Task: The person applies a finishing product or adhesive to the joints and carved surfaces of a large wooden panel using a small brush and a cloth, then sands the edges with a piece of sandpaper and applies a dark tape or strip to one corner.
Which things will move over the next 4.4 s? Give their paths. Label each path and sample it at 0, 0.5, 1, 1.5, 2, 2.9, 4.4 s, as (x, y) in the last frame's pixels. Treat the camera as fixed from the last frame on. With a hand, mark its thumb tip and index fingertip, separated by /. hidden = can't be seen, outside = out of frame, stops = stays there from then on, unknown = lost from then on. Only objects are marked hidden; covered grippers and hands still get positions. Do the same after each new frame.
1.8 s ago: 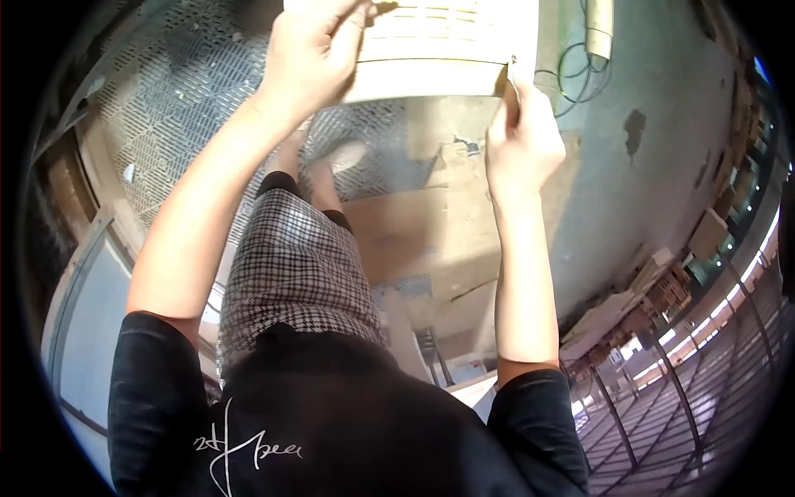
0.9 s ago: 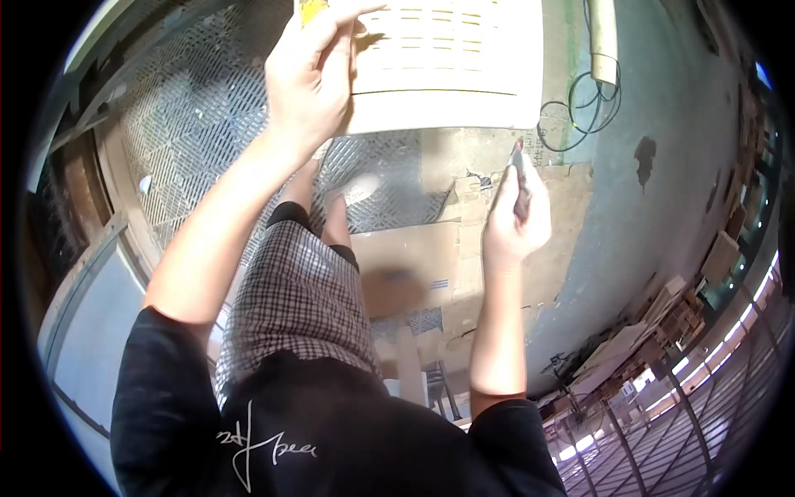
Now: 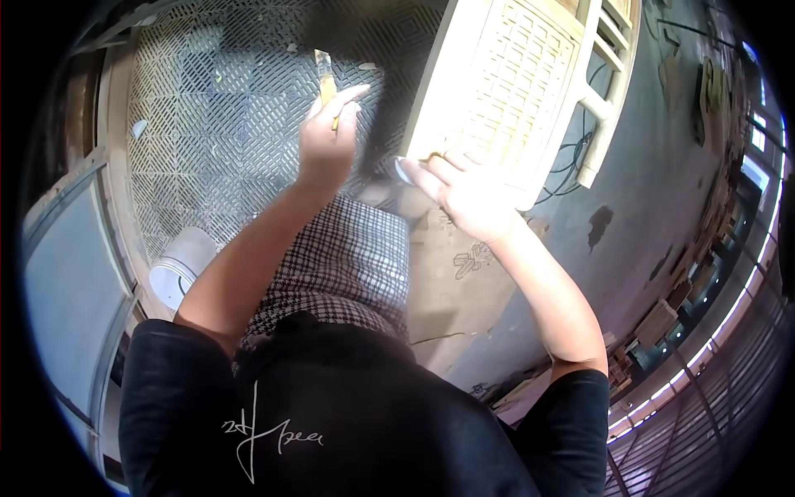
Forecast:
yellow-handled scraper knife: (327, 86) (253, 79) (233, 91) (256, 85) (264, 80) (249, 76) (229, 81)
fan-folded white sandpaper: (404, 170) (373, 203) (384, 209) (364, 39) (337, 49) (484, 147) (509, 102)
left hand: (350, 104)/(365, 86) (293, 85)/(284, 56) (263, 99)/(250, 72) (287, 98)/(275, 66) (296, 88)/(285, 60) (282, 79)/(269, 60) (262, 82)/(245, 66)
right hand: (432, 183)/(405, 156) (396, 217)/(377, 197) (399, 219)/(389, 206) (349, 22)/(367, 14) (331, 42)/(343, 51) (482, 135)/(490, 133) (511, 108)/(509, 101)

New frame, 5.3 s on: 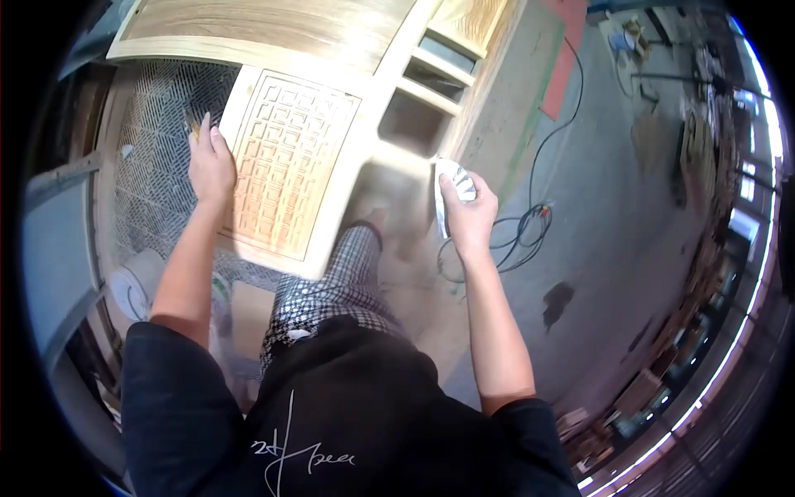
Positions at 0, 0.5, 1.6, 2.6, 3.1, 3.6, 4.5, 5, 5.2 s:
yellow-handled scraper knife: (194, 125) (163, 149) (335, 22) (237, 162) (252, 189) (248, 237) (340, 129) (334, 170) (339, 173)
fan-folded white sandpaper: (452, 189) (413, 137) (408, 4) (304, 80) (308, 118) (329, 105) (368, 47) (381, 58) (387, 63)
left hand: (216, 129)/(207, 112) (184, 140)/(179, 127) (370, 7)/(379, 18) (241, 139)/(253, 148) (252, 164)/(261, 172) (255, 210)/(264, 219) (359, 88)/(351, 104) (342, 123)/(343, 139) (342, 137)/(347, 144)
right hand: (446, 177)/(450, 175) (398, 131)/(405, 123) (400, 5)/(396, 6) (311, 61)/(302, 74) (313, 100)/(309, 106) (343, 89)/(335, 92) (373, 45)/(361, 56) (370, 71)/(355, 88) (374, 59)/(369, 66)

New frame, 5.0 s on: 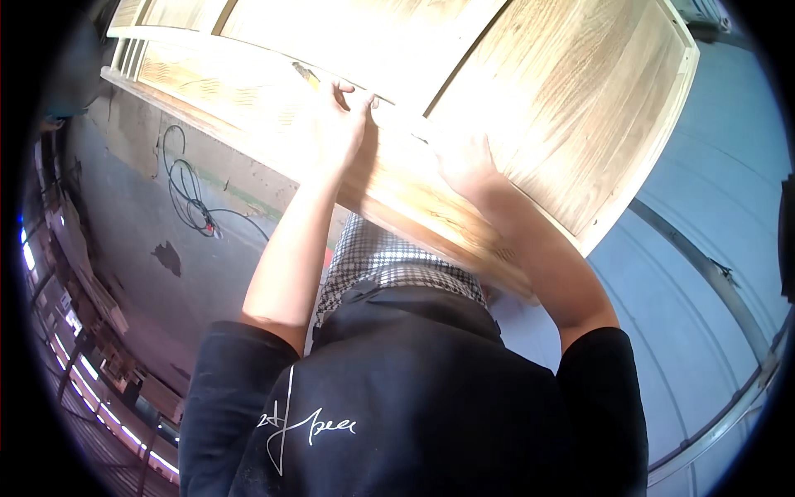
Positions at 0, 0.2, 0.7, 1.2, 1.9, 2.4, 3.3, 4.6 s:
yellow-handled scraper knife: (308, 77) (301, 84) (346, 154) (411, 162) (443, 148) (438, 145) (424, 146) (423, 180)
fan-folded white sandpaper: (448, 173) (437, 180) (406, 201) (416, 242) (347, 51) (360, 56) (354, 55) (346, 45)
left hand: (373, 96)/(351, 94) (351, 93)/(341, 98) (382, 181)/(390, 180) (408, 217)/(410, 220) (325, 36)/(333, 38) (341, 38)/(347, 47) (332, 38)/(337, 51) (326, 36)/(331, 43)
right hand: (438, 148)/(418, 123) (453, 159)/(445, 150) (402, 183)/(397, 168) (411, 164)/(405, 171) (434, 142)/(429, 137) (438, 149)/(433, 144) (432, 171)/(426, 147) (443, 199)/(444, 181)

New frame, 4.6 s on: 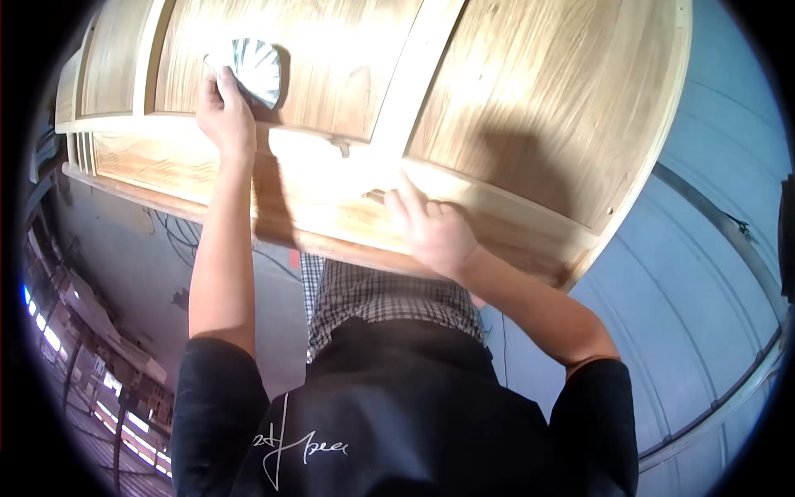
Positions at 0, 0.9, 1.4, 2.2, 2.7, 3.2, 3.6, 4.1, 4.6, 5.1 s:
yellow-handled scraper knife: (381, 198) outside outside outside (474, 75) (436, 97) (431, 189) (462, 202) (497, 254) (522, 296)
fan-folded white sandpaper: (251, 70) (256, 77) (258, 78) (258, 74) (257, 73) (258, 65) (259, 59) (268, 50) (277, 50) (226, 70)
left hand: (222, 70)/(235, 73) (229, 75)/(240, 77) (232, 76)/(240, 79) (233, 69)/(240, 80) (232, 70)/(241, 84) (233, 63)/(237, 75) (233, 56)/(238, 65) (239, 48)/(242, 55) (242, 38)/(242, 42) (214, 66)/(236, 62)
right hand: (411, 215)/(406, 193) (480, 17)/outside (488, 9)/outside (517, 4)/outside (467, 91)/(446, 54) (454, 109)/(431, 85) (430, 200)/(409, 172) (454, 209)/(465, 184) (455, 217)/(452, 204) (493, 314)/(496, 302)

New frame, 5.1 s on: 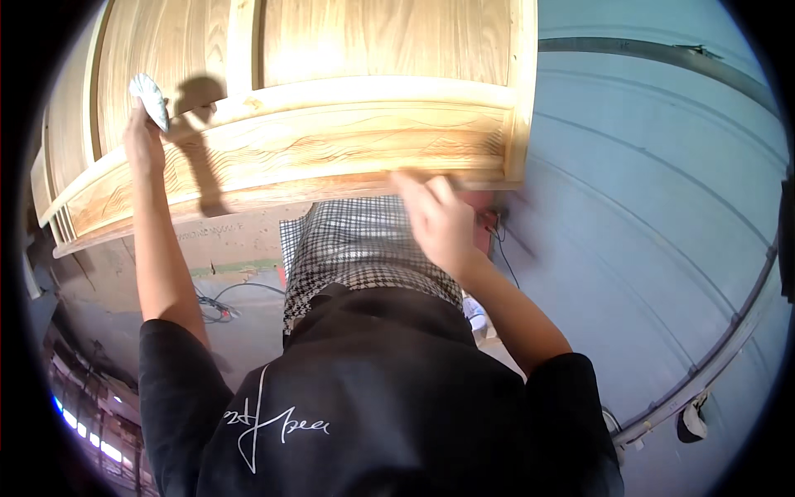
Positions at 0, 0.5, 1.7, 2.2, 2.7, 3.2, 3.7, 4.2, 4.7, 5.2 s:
yellow-handled scraper knife: (451, 178) (498, 212) (346, 1) hidden hidden hidden hidden hidden hidden hidden
fan-folded white sandpaper: (150, 101) (284, 195) (189, 241) (147, 80) (152, 73) (154, 72) (154, 70) (153, 68) (152, 64) (157, 68)
left hand: (142, 101)/(156, 94) (268, 191)/(276, 183) (170, 250)/(183, 245) (130, 92)/(142, 84) (136, 88)/(148, 78) (137, 88)/(150, 79) (138, 88)/(150, 78) (138, 86)/(149, 76) (137, 83)/(148, 73) (142, 86)/(154, 77)
right hand: (411, 197)/(400, 177) (492, 205)/(488, 190) outside/(330, 4) unknown

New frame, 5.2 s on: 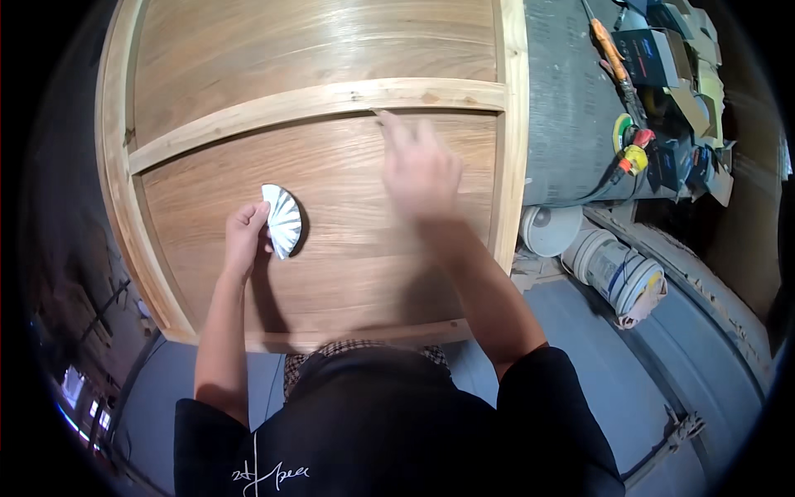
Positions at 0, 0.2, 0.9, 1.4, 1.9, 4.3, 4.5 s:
yellow-handled scraper knife: (380, 117) (509, 105) (575, 90) (597, 89) (602, 85) (603, 118) (603, 118)
fan-folded white sandpaper: (282, 220) (281, 220) (277, 222) (275, 221) (273, 223) (428, 220) (425, 230)
left hand: (266, 203)/(274, 214) (265, 203)/(274, 214) (262, 204)/(271, 216) (260, 204)/(269, 217) (260, 206)/(267, 219) (400, 202)/(404, 208) (411, 209)/(415, 215)
right hand: (390, 139)/(381, 115) (514, 127)/(514, 107) (547, 81)/(581, 81) (573, 89)/(596, 87) (597, 98)/(600, 98) (425, 204)/(425, 185) (435, 214)/(434, 197)

